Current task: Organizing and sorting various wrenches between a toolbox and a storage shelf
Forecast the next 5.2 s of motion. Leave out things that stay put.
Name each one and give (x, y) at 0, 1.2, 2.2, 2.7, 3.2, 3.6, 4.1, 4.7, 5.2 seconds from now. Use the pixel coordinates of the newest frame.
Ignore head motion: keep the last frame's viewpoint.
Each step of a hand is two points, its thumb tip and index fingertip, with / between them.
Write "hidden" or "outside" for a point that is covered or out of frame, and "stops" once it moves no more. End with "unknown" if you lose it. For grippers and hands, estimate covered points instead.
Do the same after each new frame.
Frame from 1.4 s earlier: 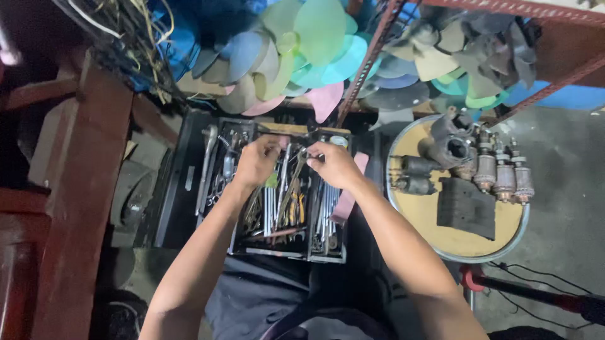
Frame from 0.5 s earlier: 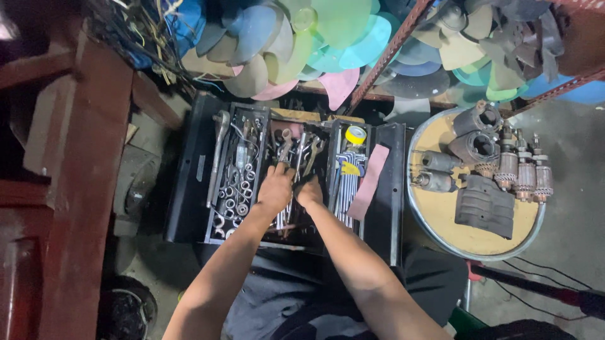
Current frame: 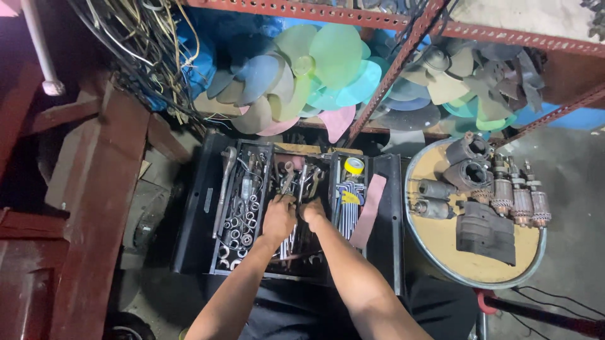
shiny silver open-end wrench: hidden (316, 204) (337, 182) (395, 156) (473, 93) (488, 36) (453, 15) (443, 29) (447, 29)
left hand: (292, 206)/(295, 203) (309, 214)/(311, 203) (332, 177)/(332, 175) (381, 139)/(379, 145) (431, 114)/(426, 97) (455, 78)/(453, 63) (442, 77)/(442, 52) (404, 89)/(406, 71) (407, 86)/(410, 67)
right hand: (302, 207)/(313, 204) (318, 194)/(310, 191) (334, 197)/(337, 187) (377, 182)/(377, 174) (437, 120)/(438, 113) (448, 65)/(447, 60) (433, 38)/(437, 34) (433, 49)/(434, 49) (432, 53)/(428, 49)

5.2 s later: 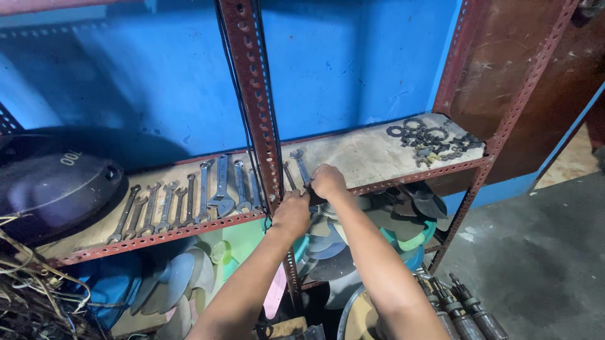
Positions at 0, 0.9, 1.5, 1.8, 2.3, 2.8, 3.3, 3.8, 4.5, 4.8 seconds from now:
shiny silver open-end wrench: (303, 171) (284, 171) stops
left hand: (306, 213)/(304, 197) (300, 207)/(305, 192) (261, 287)/(265, 273) outside outside outside outside outside outside outside
right hand: (314, 182)/(312, 179) (312, 196)/(313, 189) (285, 277)/(283, 268) (263, 339)/(255, 336) outside outside outside outside outside outside

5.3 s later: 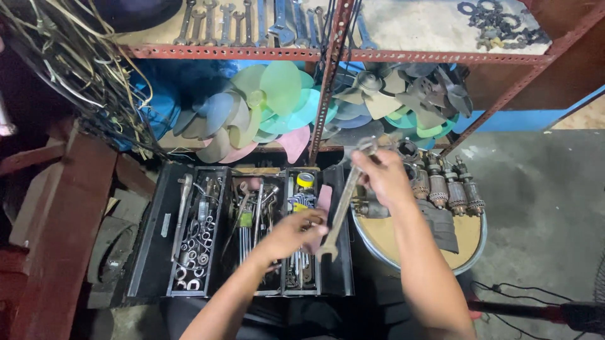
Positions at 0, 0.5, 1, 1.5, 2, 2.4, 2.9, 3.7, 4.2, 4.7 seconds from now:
large tarnished combination wrench: (346, 199) (330, 145) (381, 87) (380, 41) (370, 36) (370, 36) (370, 40) (372, 38) (370, 41) (368, 41)
left hand: (330, 231)/(328, 219) (333, 172)/(332, 178) (372, 114)/(370, 117) (370, 79)/(366, 74) (360, 65)/(361, 59) (355, 63)/(365, 56) (361, 73)/(364, 67) (362, 70)/(363, 70) stops
right hand: (351, 150)/(357, 164) (344, 196)/(342, 193) (381, 136)/(378, 136) (382, 75)/(377, 79) (373, 60)/(368, 64) (374, 64)/(374, 67) (378, 66)/(376, 70) (381, 67)/(374, 72) (378, 70)/(374, 72) (378, 72)/(373, 72)

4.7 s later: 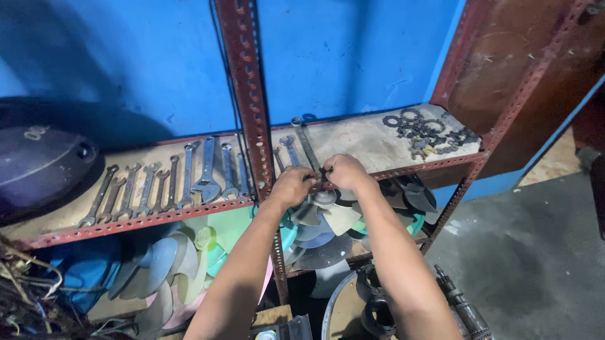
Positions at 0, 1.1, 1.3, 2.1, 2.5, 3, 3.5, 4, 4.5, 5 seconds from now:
large tarnished combination wrench: (308, 151) (307, 149) (295, 141) stops
left hand: (314, 181)/(316, 179) (311, 171)/(315, 170) (310, 178)/(314, 172) (213, 328)/(218, 318) outside outside outside outside outside outside
right hand: (329, 174)/(325, 174) (329, 172)/(326, 173) (322, 186)/(322, 168) (244, 334)/(237, 325) outside outside outside outside outside/(281, 336) outside

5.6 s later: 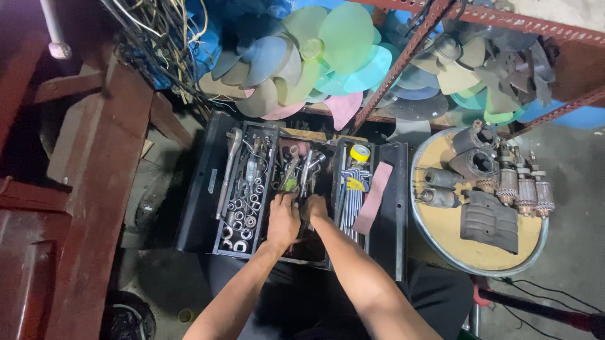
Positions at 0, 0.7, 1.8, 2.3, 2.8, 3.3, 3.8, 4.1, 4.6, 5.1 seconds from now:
slim dark combination wrench: hidden (310, 191) (337, 174) (351, 157) (353, 125) (437, 74) (392, 34) outside outside outside
left hand: (299, 206)/(296, 201) (303, 193)/(301, 190) (335, 186)/(335, 183) (346, 175)/(346, 171) (348, 146)/(347, 141) (379, 117)/(392, 100) (374, 66)/(378, 65) (305, 22)/(309, 22) outside outside
right hand: (309, 207)/(314, 201) (307, 212)/(308, 207) (334, 202)/(335, 197) (344, 193)/(343, 187) (344, 164)/(345, 157) (419, 112)/(420, 105) (380, 82)/(382, 75) (314, 40)/(313, 32) outside outside

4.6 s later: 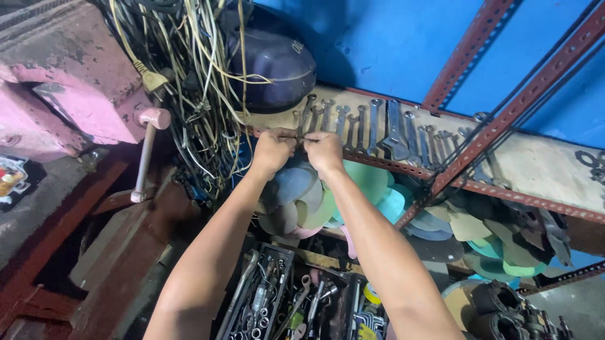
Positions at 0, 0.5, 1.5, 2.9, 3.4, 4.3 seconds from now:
slim dark combination wrench: (303, 120) (294, 113) (293, 114) (299, 109) hidden hidden
left hand: (294, 142)/(296, 136) (283, 126)/(286, 121) (281, 127)/(285, 127) (305, 194)/(306, 182) (308, 296)/(312, 290) (304, 328)/(307, 320)
right hand: (304, 141)/(305, 136) (299, 128)/(300, 123) (298, 127)/(296, 131) (331, 221)/(325, 214) (341, 291)/(333, 283) (320, 339)/(322, 339)

